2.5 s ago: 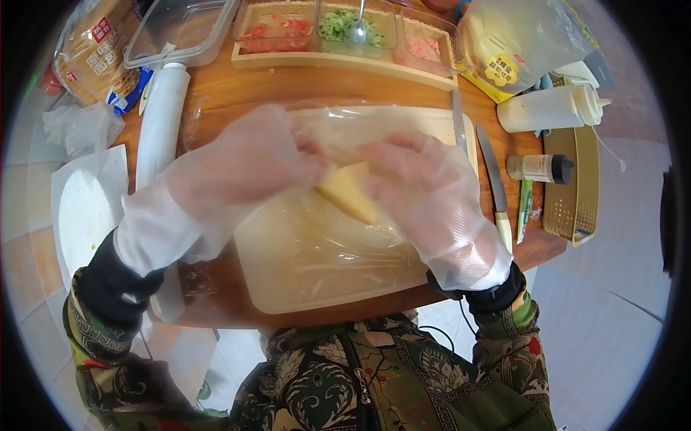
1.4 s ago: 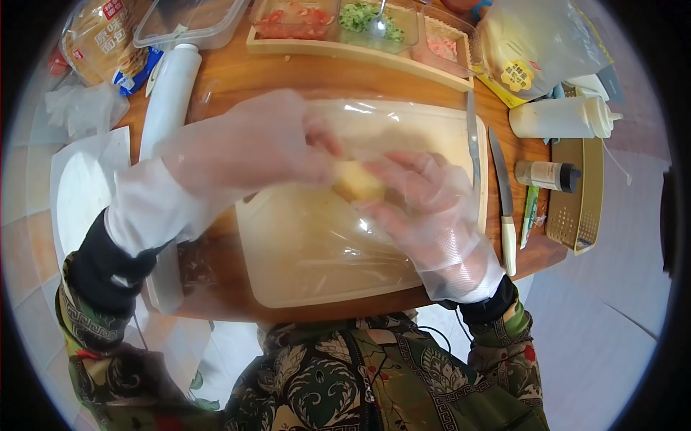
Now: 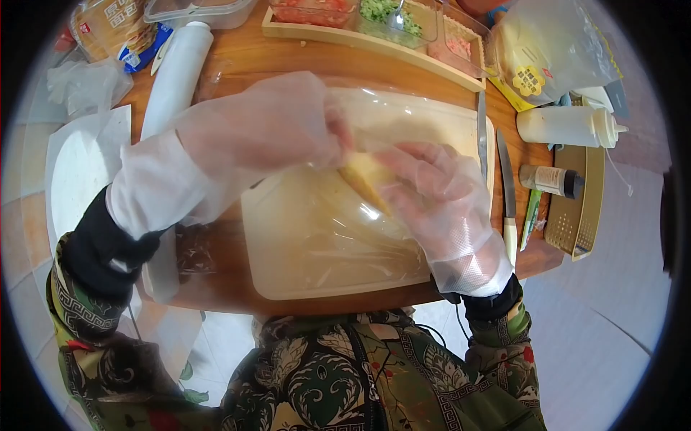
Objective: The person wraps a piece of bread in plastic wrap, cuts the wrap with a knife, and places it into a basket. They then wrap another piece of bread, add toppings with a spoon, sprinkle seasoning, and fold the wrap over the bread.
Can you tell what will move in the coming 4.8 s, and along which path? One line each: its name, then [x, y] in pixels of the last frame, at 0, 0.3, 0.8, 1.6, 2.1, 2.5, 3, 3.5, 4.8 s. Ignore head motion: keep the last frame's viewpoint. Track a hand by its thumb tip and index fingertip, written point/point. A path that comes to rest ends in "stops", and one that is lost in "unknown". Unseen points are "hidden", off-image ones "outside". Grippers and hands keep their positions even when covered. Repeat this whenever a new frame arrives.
triangular bread sandwich: [367, 177] [366, 177] [365, 173] [379, 178] [382, 172] [381, 170] [371, 180] [375, 174] [379, 176]
left hand: [337, 158]/[335, 149] [338, 158]/[333, 150] [330, 137]/[326, 139] [364, 163]/[338, 157] [365, 160]/[339, 152] [373, 167]/[347, 152] [340, 182]/[340, 166] [349, 185]/[360, 155] [370, 162]/[351, 161]
right hand: [391, 189]/[385, 152] [388, 192]/[383, 157] [386, 198]/[383, 156] [393, 201]/[394, 160] [402, 221]/[408, 193] [396, 210]/[403, 177] [404, 223]/[402, 187] [402, 221]/[394, 185] [412, 221]/[404, 200]

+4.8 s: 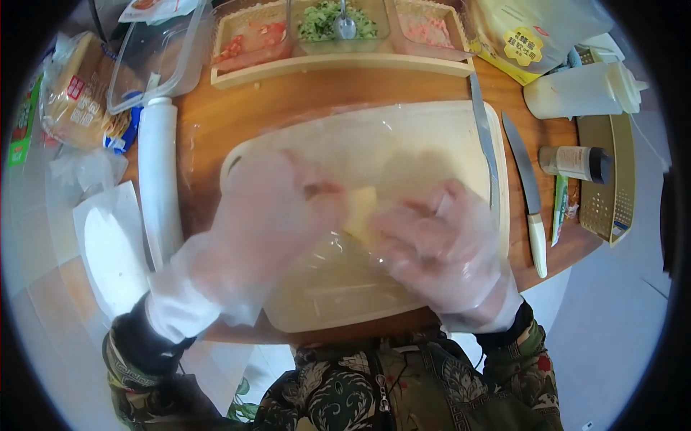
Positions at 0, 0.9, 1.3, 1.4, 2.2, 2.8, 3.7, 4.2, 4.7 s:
clear plastic wrap sheet: [345, 226] [345, 226] [345, 226] [345, 226] [345, 226] [345, 226] [345, 226] [345, 226] [361, 211]
left hand: [340, 203]/[329, 199] [335, 204]/[327, 193] [336, 204]/[329, 192] [334, 209]/[329, 195] [326, 223]/[326, 207] [315, 234]/[324, 218] [316, 231]/[316, 205] [334, 216]/[325, 201] [338, 217]/[327, 197]
right hand: [403, 251]/[387, 233] [390, 247]/[378, 238] [390, 248]/[377, 232] [392, 249]/[378, 232] [409, 255]/[394, 226] [399, 257]/[381, 229] [446, 225]/[439, 202] [444, 131]/[438, 117] [405, 103]/[416, 99]

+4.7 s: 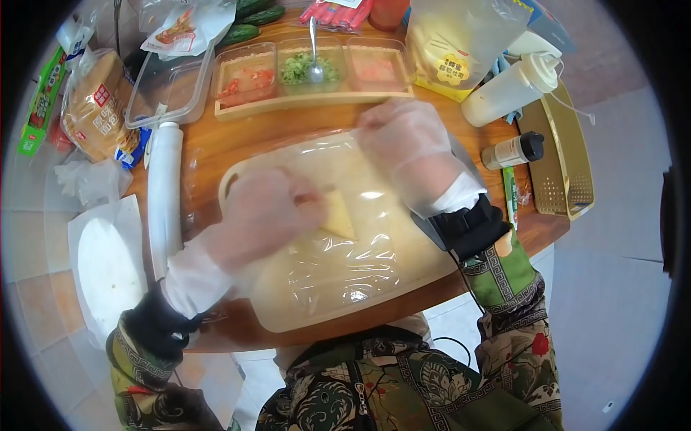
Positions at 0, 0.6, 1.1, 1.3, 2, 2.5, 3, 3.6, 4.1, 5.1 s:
triangular bread sandwich: [335, 214] [334, 215] [335, 216] [335, 215] [337, 217] [337, 219] [334, 220] [333, 221] [329, 222] [320, 218]
clear plastic wrap sheet: [335, 223] [334, 226] [335, 229] [335, 230] [336, 234] [335, 240] [333, 244] [332, 247] [332, 248] [328, 253]
left hand: [316, 216]/[306, 204] [315, 216]/[306, 203] [314, 216]/[313, 201] [313, 218]/[315, 200] [313, 220]/[316, 202] [312, 220]/[314, 201] [317, 217]/[302, 202] [318, 217]/[300, 202] [319, 216]/[290, 207] [319, 216]/[309, 199]
right hand: [362, 127]/[370, 124] [359, 144]/[361, 147] [367, 142]/[361, 147] [362, 148]/[361, 151] [352, 165]/[359, 161] [357, 190]/[353, 180] [350, 206]/[345, 193] [350, 210]/[343, 196] [351, 219]/[340, 205] [349, 232]/[325, 225]

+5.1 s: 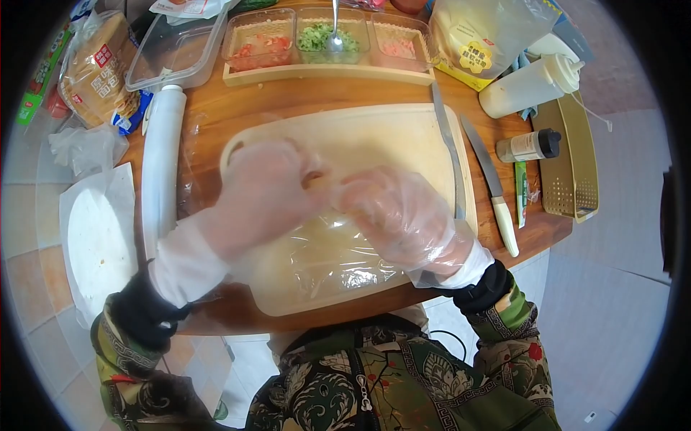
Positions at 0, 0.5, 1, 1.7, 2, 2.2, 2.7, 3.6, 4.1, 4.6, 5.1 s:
triangular bread sandwich: [333, 194] [329, 187] [332, 187] [334, 186] [332, 187] [330, 189] [335, 191] [339, 196] [346, 203] [340, 193] [343, 197]
clear plastic wrap sheet: [333, 234] [330, 230] [330, 222] [327, 219] [322, 215] [322, 211] [325, 214] [346, 206] [351, 216] [335, 223] [334, 241]
left hand: [331, 192]/[320, 173] [312, 205]/[317, 170] [300, 202]/[307, 177] [283, 201]/[300, 187] [263, 204]/[272, 191] [273, 185]/[285, 174] [299, 204]/[314, 187] [297, 218]/[332, 198] [303, 208]/[327, 193] [309, 194]/[322, 188] [317, 194]/[323, 187]
right hand: [363, 211]/[339, 200] [366, 216]/[343, 206] [362, 224]/[339, 212] [367, 230]/[344, 216] [360, 227]/[345, 216] [361, 237]/[340, 221] [367, 258]/[344, 231] [397, 226]/[396, 218] [405, 235]/[395, 216] [386, 242]/[368, 217] [400, 260]/[406, 262]

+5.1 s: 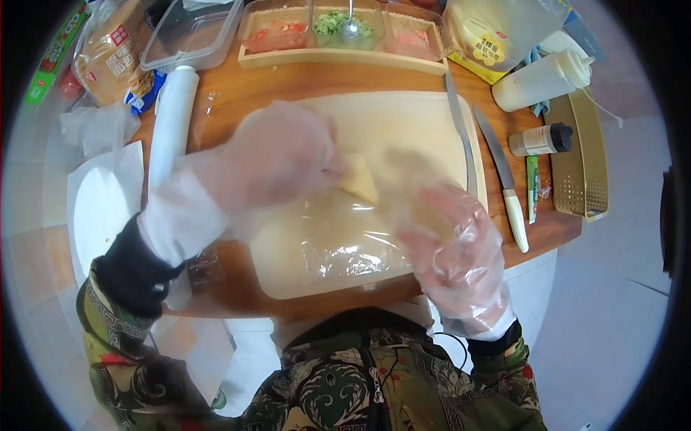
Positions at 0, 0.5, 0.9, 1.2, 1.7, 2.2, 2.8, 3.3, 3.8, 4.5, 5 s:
triangular bread sandwich: [355, 179] [360, 181] [361, 180] [362, 181] [361, 180] [358, 182] [356, 178] [358, 178] [359, 180] [355, 172] [343, 170]
clear plastic wrap sheet: [344, 223] [347, 230] [354, 227] [351, 225] [354, 223] [348, 224] [335, 223] [326, 221] [340, 223] [334, 218] [328, 196]
left hand: [329, 174]/[335, 168] [330, 181]/[338, 167] [328, 184]/[342, 164] [339, 173]/[333, 166] [330, 192]/[344, 164] [340, 178]/[331, 170] [348, 169]/[328, 169] [334, 187]/[342, 170] [354, 170]/[321, 171] [340, 187]/[347, 152] [276, 134]/[307, 107]
right hand: [410, 244]/[417, 246] [400, 273]/[403, 286] [424, 235]/[442, 202] [403, 213]/[424, 172] [402, 199]/[407, 193] [389, 201]/[386, 198] [370, 208]/[374, 206] [361, 252]/[353, 230] [394, 222]/[383, 204] [382, 217]/[360, 193] [378, 217]/[361, 192]

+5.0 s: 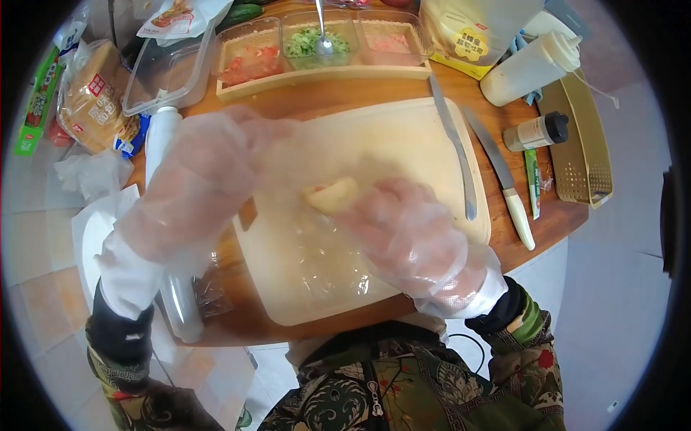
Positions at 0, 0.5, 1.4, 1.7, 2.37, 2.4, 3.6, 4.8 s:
left hand: [259, 172]/[287, 138] [273, 154]/[277, 146] [295, 181]/[287, 183] [308, 190]/[304, 192] [308, 200]/[303, 194] [306, 197]/[301, 192] [260, 183]/[266, 172] [295, 218]/[303, 208]

